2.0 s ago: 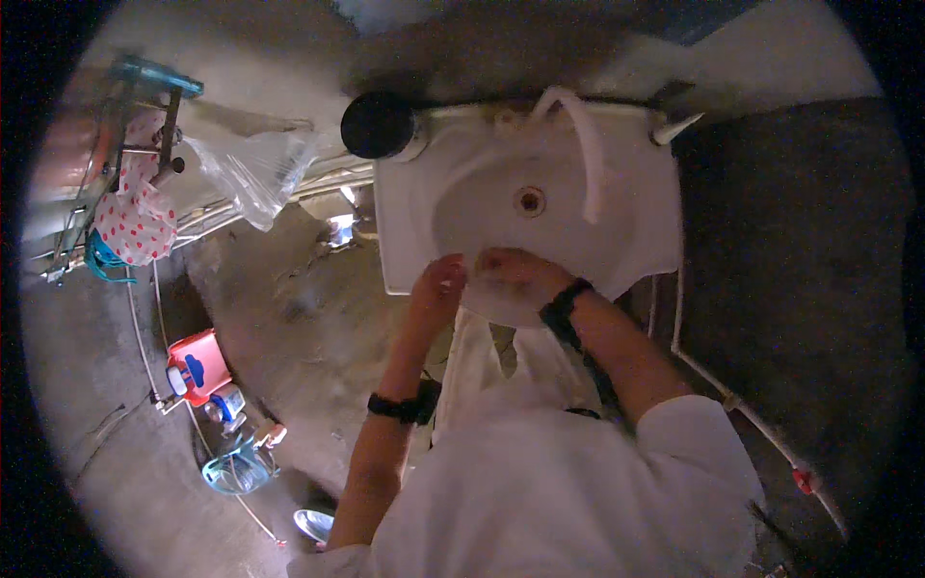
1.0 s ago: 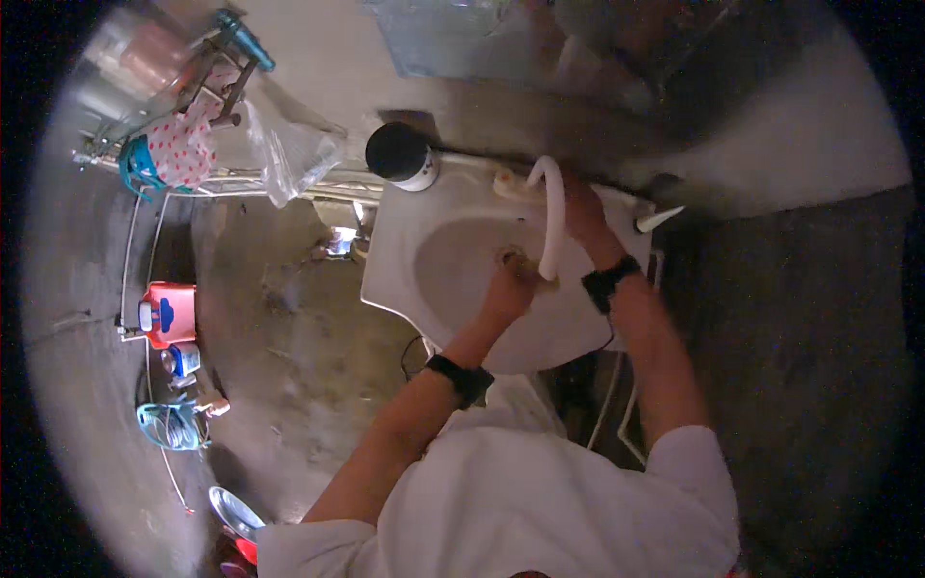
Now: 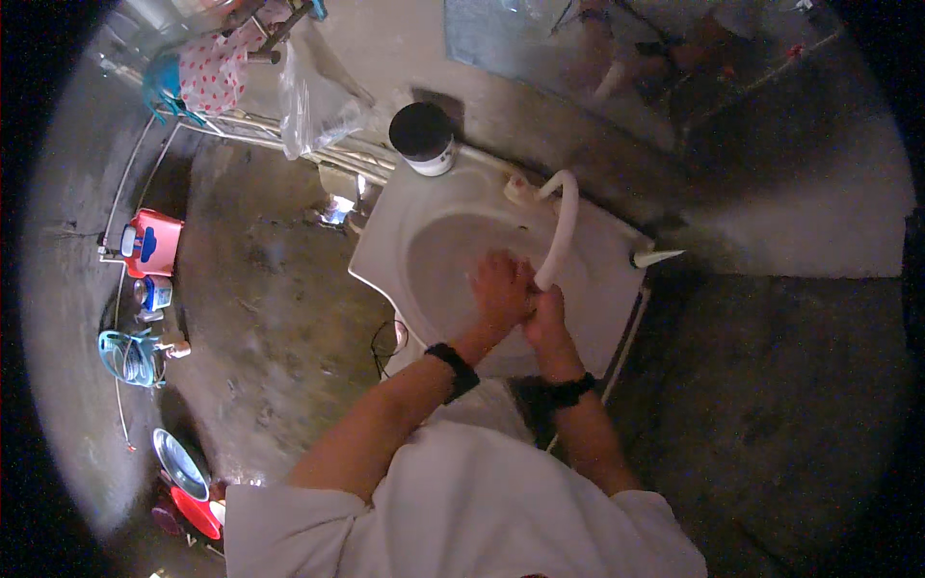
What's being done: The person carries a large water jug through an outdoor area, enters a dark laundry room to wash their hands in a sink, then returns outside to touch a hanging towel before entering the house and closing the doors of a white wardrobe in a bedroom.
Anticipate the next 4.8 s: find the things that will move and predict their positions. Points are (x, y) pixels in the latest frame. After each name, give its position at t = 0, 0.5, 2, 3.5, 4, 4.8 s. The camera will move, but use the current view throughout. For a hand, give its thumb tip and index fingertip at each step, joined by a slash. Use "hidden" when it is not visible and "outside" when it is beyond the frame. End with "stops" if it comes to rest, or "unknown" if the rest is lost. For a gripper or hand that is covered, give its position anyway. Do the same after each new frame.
small yellowish sponge: hidden hidden hidden hidden (425, 195) (394, 292)
left hand: (531, 279)/(522, 259) (535, 283)/(538, 269) (486, 266)/(470, 256) (415, 278)/(419, 277) (357, 255)/(367, 249) (318, 236)/(329, 232)
right hand: (536, 268)/(516, 263) (544, 201)/(547, 183) (534, 238)/(531, 247) (529, 232)/(527, 213) (431, 208)/(417, 193) (401, 290)/(399, 287)

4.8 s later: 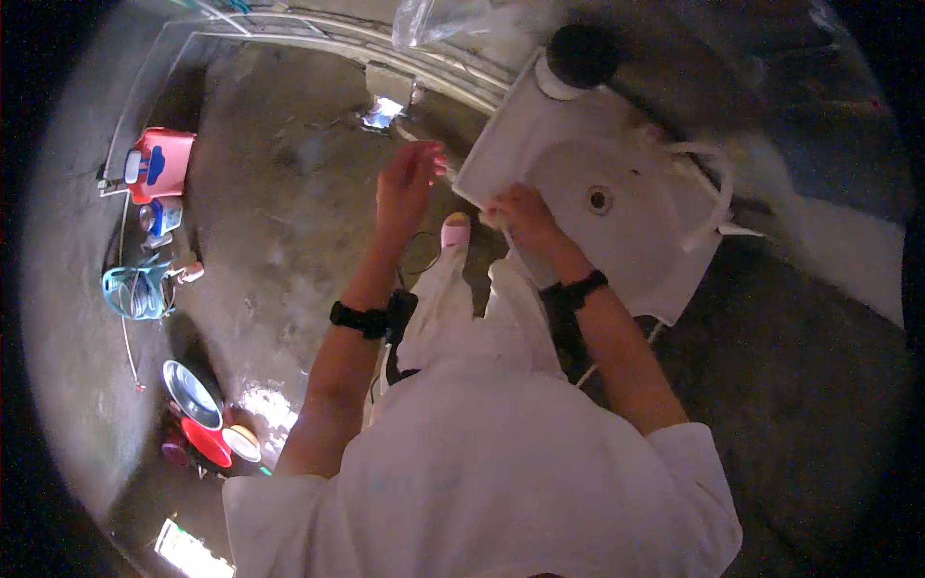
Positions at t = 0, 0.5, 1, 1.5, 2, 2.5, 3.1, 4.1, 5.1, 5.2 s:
small yellowish sponge: (491, 220) (645, 286) (630, 270) (611, 252) (587, 230) (544, 236) (523, 218) hidden hidden hidden
white curved faucet spout: (724, 188) (724, 188) (724, 188) (724, 188) (724, 188) (721, 214) (723, 222) stops
left hand: (428, 152)/(440, 148) (446, 151)/(456, 145) (444, 176)/(453, 171) (490, 199)/(501, 196) (592, 238)/(578, 231) (541, 256)/(541, 233) (535, 232)/(530, 225) (649, 254)/(642, 221) (610, 228)/(597, 198) (614, 224)/(605, 194)
right hand: (500, 219)/(496, 215) (635, 291)/(638, 286) (607, 237)/(608, 225) (582, 242)/(587, 227) (654, 203)/(662, 189) (664, 167)/(663, 160) (617, 190)/(598, 179) (664, 221)/(645, 197) (621, 216)/(591, 197) (624, 218)/(599, 199)

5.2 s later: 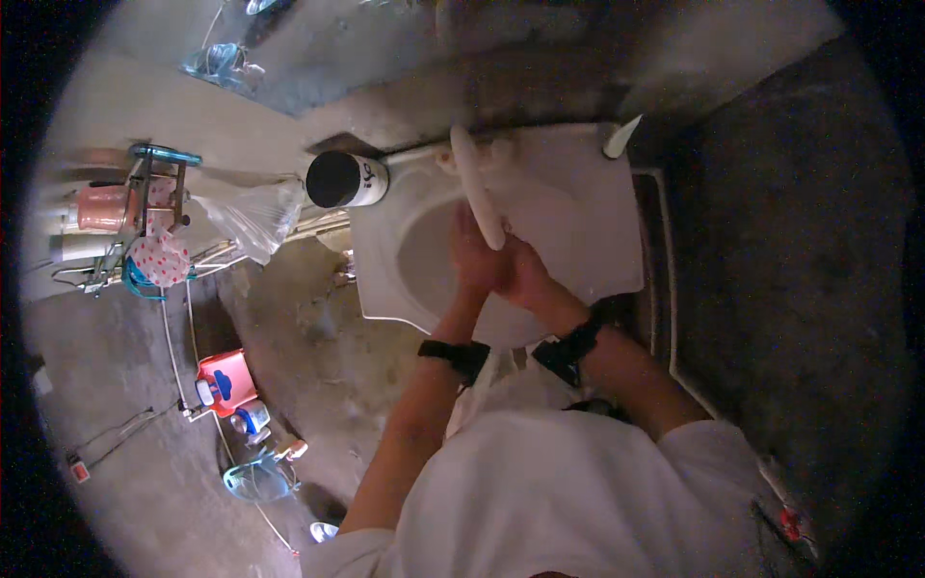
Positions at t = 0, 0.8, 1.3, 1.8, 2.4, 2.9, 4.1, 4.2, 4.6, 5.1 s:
white jar with black lid: (345, 179) (345, 178) (383, 183) (353, 194) stops
left hand: (509, 236)/(485, 218) (394, 177)/(338, 172) (410, 172)/(369, 147) (536, 222)/(525, 190) (566, 186)/(562, 179) (570, 193)/(555, 181) (475, 260)/(444, 249) (474, 260)/(443, 249) (471, 264)/(454, 251) (461, 265)/(446, 253)
right hand: (506, 226)/(477, 228) (525, 223)/(516, 223) (523, 236)/(524, 248) (518, 195)/(511, 199) (516, 111)/(507, 114) (590, 202)/(575, 201) (513, 200)/(510, 208) (521, 193)/(514, 206) (503, 214)/(494, 215) (520, 192)/(514, 206)

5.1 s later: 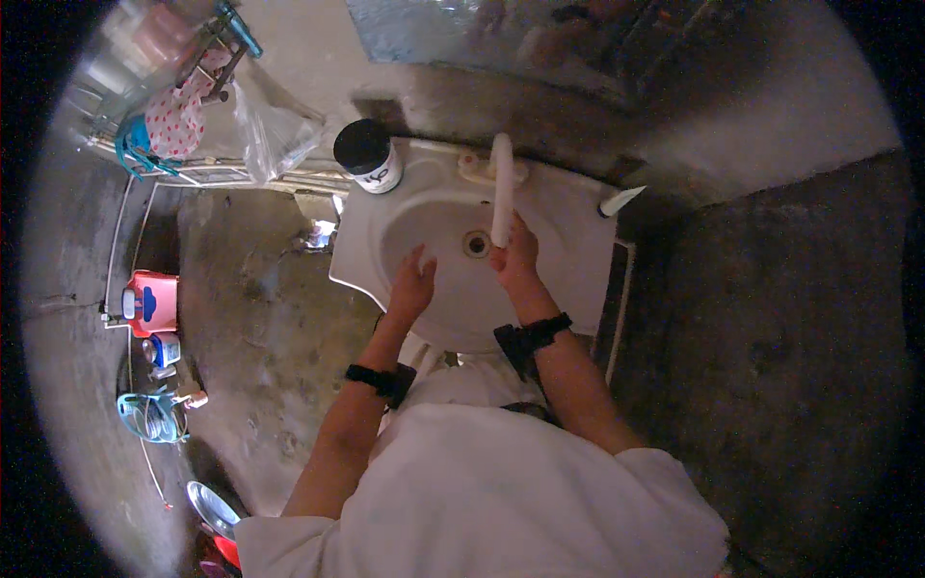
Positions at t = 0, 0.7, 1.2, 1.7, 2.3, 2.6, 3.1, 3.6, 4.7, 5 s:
left hand: (434, 261)/(423, 246) (448, 280)/(443, 262) (413, 298)/(401, 281) (375, 365)/(361, 357) (317, 474)/(316, 474) (316, 493)/(322, 491) (340, 554)/(348, 552) (360, 571)/(373, 568) (371, 567)/(370, 560) outside
right hand: (513, 214)/(503, 224) (531, 263)/(535, 274) (545, 266)/(550, 240) (564, 234)/(567, 236) (309, 360)/(315, 361) (324, 372)/(330, 356) (256, 422)/(252, 412) outside outside outside

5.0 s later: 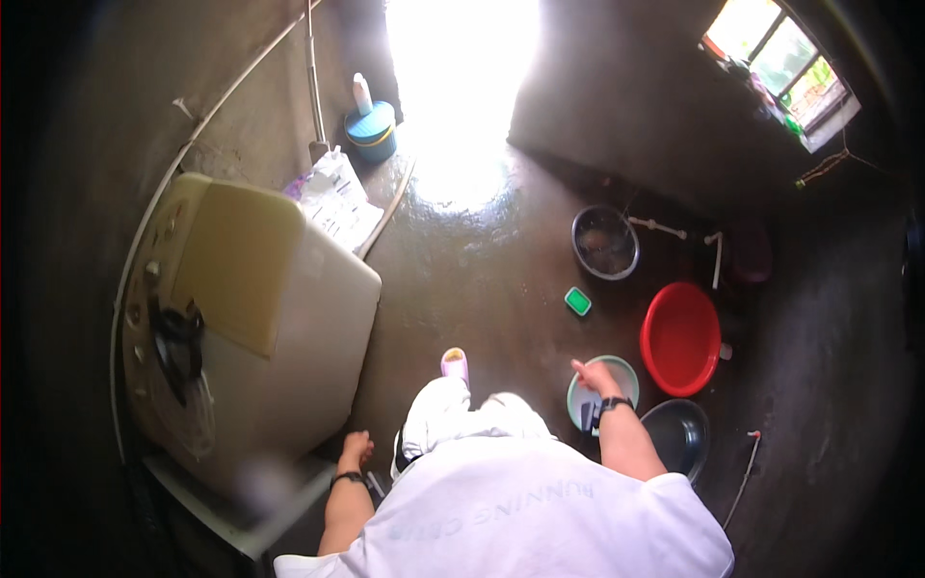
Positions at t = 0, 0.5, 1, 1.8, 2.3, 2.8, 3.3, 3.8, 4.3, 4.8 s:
left hand: (366, 431)/(369, 438) (414, 238)/(400, 219) (355, 141)/(363, 150) (440, 25)/(434, 29) outside outside outside outside outside outside
right hand: (571, 362)/(576, 377) (570, 321)/(569, 327) (491, 82)/(491, 89) (501, 29)/(503, 34) outside outside outside outside outside outside

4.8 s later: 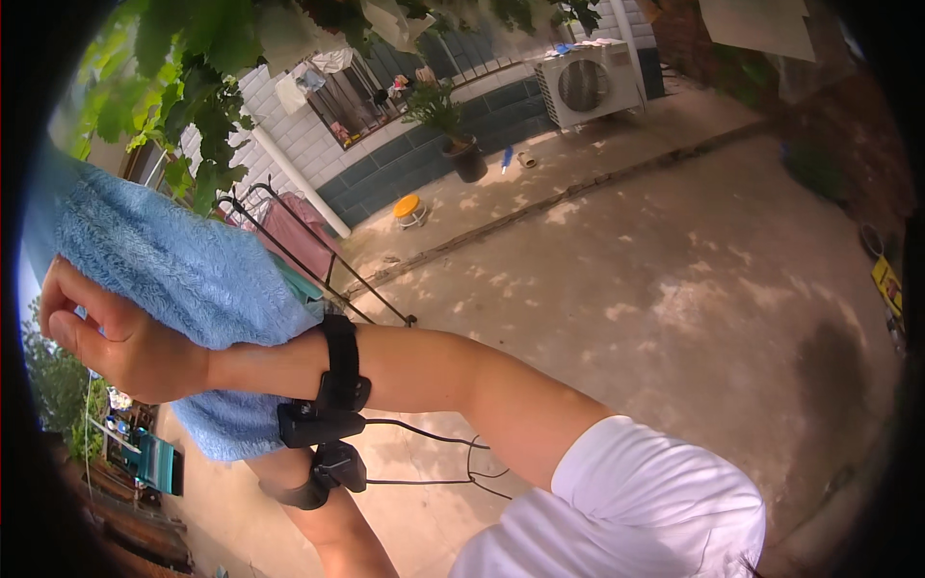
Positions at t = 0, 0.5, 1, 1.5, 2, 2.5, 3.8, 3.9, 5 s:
blue towel: (181, 282) (169, 325) (131, 340) (145, 251) (80, 307) (388, 162) hidden hidden hidden
left hand: (239, 380)/(200, 345) (207, 361)/(169, 344) (174, 354)/(190, 324) (199, 315)/(214, 319) (200, 236)/(186, 209) (434, 431)/(407, 416) (297, 520)/(296, 524) (294, 519)/(293, 524) (208, 433)/(211, 435)
right hand: (56, 384)/(51, 337) (193, 383)/(160, 347) (139, 308)/(156, 308) (212, 200)/(201, 253) (240, 273)/(240, 305) (284, 138)/(273, 131) (313, 462)/(314, 455) (304, 464)/(305, 458) (216, 415)/(219, 413)

